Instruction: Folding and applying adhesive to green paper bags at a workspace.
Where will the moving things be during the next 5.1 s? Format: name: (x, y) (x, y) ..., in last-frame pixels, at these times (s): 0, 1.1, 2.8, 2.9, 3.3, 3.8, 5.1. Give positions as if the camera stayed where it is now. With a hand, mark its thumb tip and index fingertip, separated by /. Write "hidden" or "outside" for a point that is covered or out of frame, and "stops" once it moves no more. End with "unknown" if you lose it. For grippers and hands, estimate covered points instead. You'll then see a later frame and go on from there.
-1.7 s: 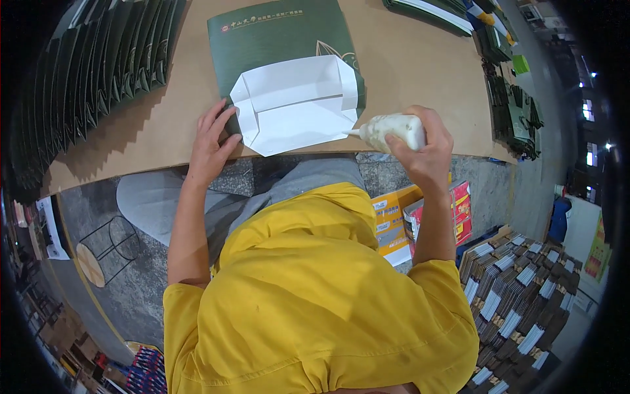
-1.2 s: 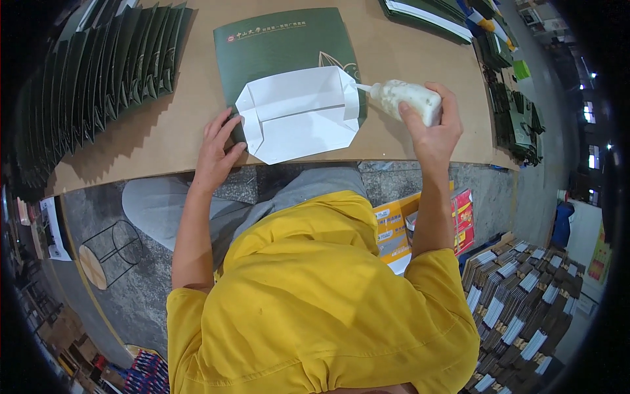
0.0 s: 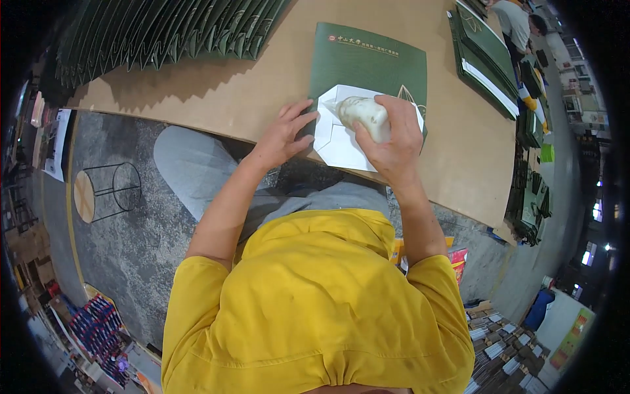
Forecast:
white glue bottle: (362, 115) (475, 170) (480, 176) stops
single green paper bag: (369, 87) (363, 89) (361, 107) (360, 107) (362, 100) (361, 102) (346, 63)
left hand: (308, 140)/(316, 114) (295, 107)/(295, 95) (283, 159)/(297, 133) (284, 161)/(297, 134) (302, 139)/(299, 127) (320, 141)/(304, 130) (276, 38)/(275, 23)
right hand: (361, 121)/(378, 98) (466, 172)/(479, 180) (395, 180)/(396, 153) (392, 183)/(394, 154) (388, 160)/(397, 152) (377, 155)/(394, 154) (371, 102)/(394, 93)

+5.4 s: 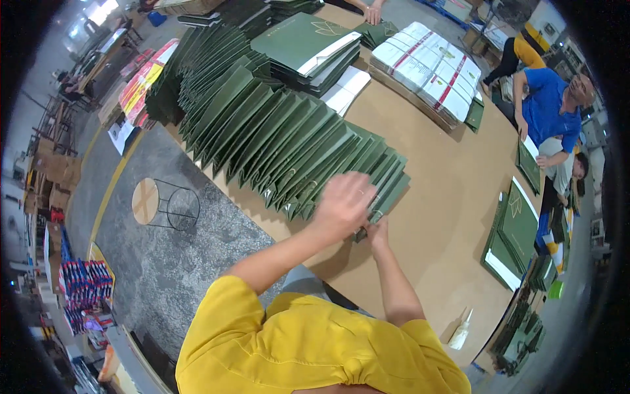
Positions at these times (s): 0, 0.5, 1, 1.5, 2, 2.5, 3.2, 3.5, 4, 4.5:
single green paper bag: (392, 197) (391, 210) (390, 214) (434, 259) hidden hidden hidden hidden hidden hidden
batch of folded green paper bags: (362, 165) (356, 183) (364, 191) (407, 216) (433, 229) (427, 219) (428, 222) stops
left hand: (362, 207)/(371, 185) (321, 199)/(317, 175) (318, 191)/(330, 186) (381, 228)/(396, 221) (406, 247)/(416, 238) (379, 231)/(396, 217) (379, 229)/(395, 217) (376, 229)/(394, 216) (371, 227)/(390, 213) (370, 227)/(388, 214)
right hand: (361, 220)/(368, 216) (376, 213)/(378, 212) (371, 216)/(378, 211) (422, 259)/(425, 254) (403, 252)/(428, 245) (380, 253)/(411, 245) (385, 246)/(414, 239) (382, 245)/(411, 241) (385, 256)/(408, 239) (414, 263)/(442, 262)

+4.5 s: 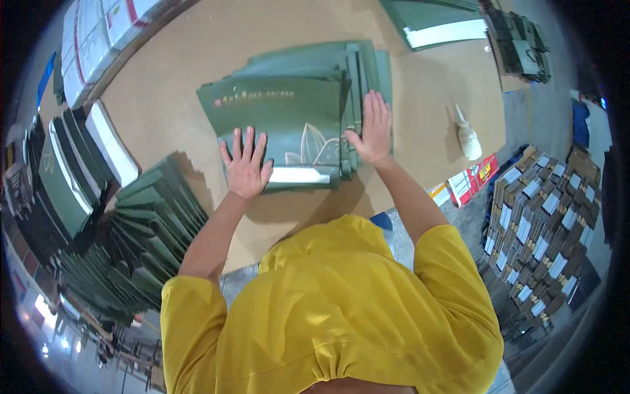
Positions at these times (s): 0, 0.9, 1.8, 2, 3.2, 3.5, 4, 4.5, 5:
batch of folded green paper bags: (295, 118) (297, 114) (282, 104) (218, 119) (271, 150) (299, 140) (308, 204) (316, 229) (308, 131)
left hand: (269, 161)/(263, 134) (270, 153)/(264, 128) (205, 120)/(212, 107) (139, 142)/(170, 126) (250, 133)/(280, 129) (244, 138)/(233, 119) (234, 194)/(253, 190) (251, 220)/(273, 223) (244, 144)/(228, 121)
right hand: (342, 130)/(367, 94) (270, 155)/(279, 127) (342, 103)/(343, 80) (268, 132)/(286, 98) (254, 185)/(285, 113) (359, 153)/(343, 121) (383, 172)/(358, 176) (360, 189)/(345, 181) (372, 97)/(360, 75)

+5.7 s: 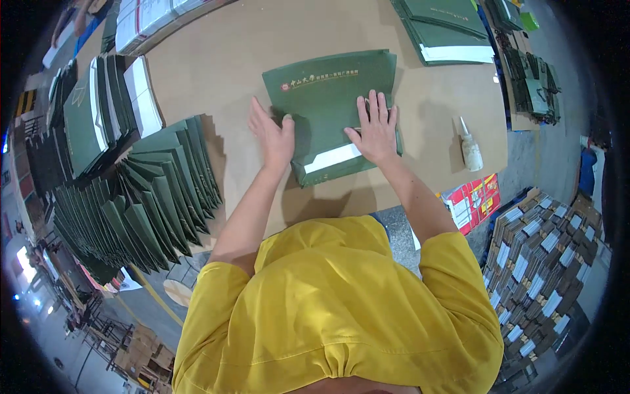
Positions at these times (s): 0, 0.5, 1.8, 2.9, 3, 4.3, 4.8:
batch of folded green paper bags: (335, 118) (334, 120) (337, 113) (351, 115) (350, 115) (328, 150) (342, 114)
left hand: (283, 116)/(254, 99) (327, 76)/(315, 56) (337, 67)/(321, 50) (287, 142)/(283, 129) (282, 141)/(283, 129) (278, 169)/(265, 157) (272, 106)/(245, 99)
right hand: (347, 129)/(361, 97) (345, 143)/(358, 112) (350, 145)/(362, 115) (407, 123)/(434, 105) (406, 121)/(430, 104) (377, 151)/(408, 112) (354, 107)/(369, 79)

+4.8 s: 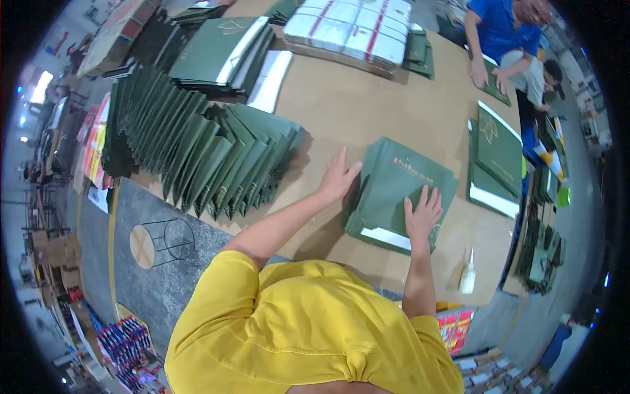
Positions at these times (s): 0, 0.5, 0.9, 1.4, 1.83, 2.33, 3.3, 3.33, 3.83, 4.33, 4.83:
bundle of white cardboard inserts: (270, 81) (270, 81) (268, 79) (269, 80) (265, 76) (275, 72) (391, 193) (393, 194) (398, 198) stops
batch of folded green paper bags: (256, 158) (256, 158) (256, 158) (256, 158) (256, 158) (256, 158) (256, 158) (256, 158) (256, 158) (260, 165) (268, 164)
left hand: (358, 163)/(339, 145) (281, 102)/(257, 94) (272, 103)/(249, 87) (273, 98)/(250, 87) (269, 88)/(245, 84) (279, 59)/(276, 71) (380, 192)/(375, 165) (379, 192)/(375, 165) (284, 219)/(274, 191) (217, 178)/(196, 156) (244, 185)/(239, 155)
right hand: (405, 200)/(426, 186) (397, 210)/(416, 196) unknown

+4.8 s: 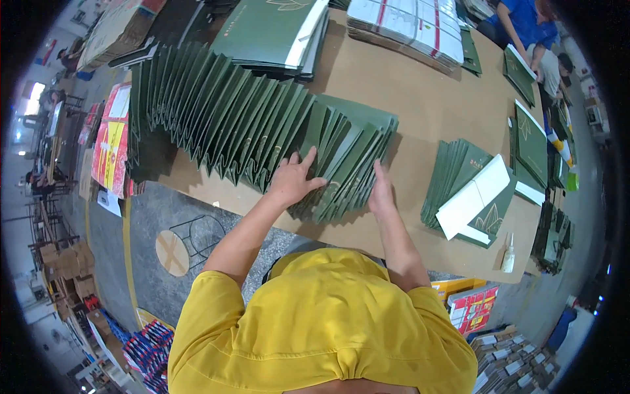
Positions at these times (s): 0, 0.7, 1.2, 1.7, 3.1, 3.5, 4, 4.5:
batch of folded green paper bags: (345, 158) (369, 147) (373, 144) (373, 147) (367, 147) stops
left hand: (323, 181)/(313, 147) (369, 161)/(370, 154) (357, 155)/(361, 147) (348, 172)/(343, 147) (327, 152)/(317, 131) (323, 159)/(317, 138) (328, 152)/(318, 132) unknown
right hand: (379, 159)/(368, 156) (362, 178)/(385, 154) (360, 189)/(370, 165) (355, 193)/(363, 170) (340, 176)/(352, 153) (324, 158)/(334, 143) (354, 179)/(353, 158) (362, 183)/(369, 158)

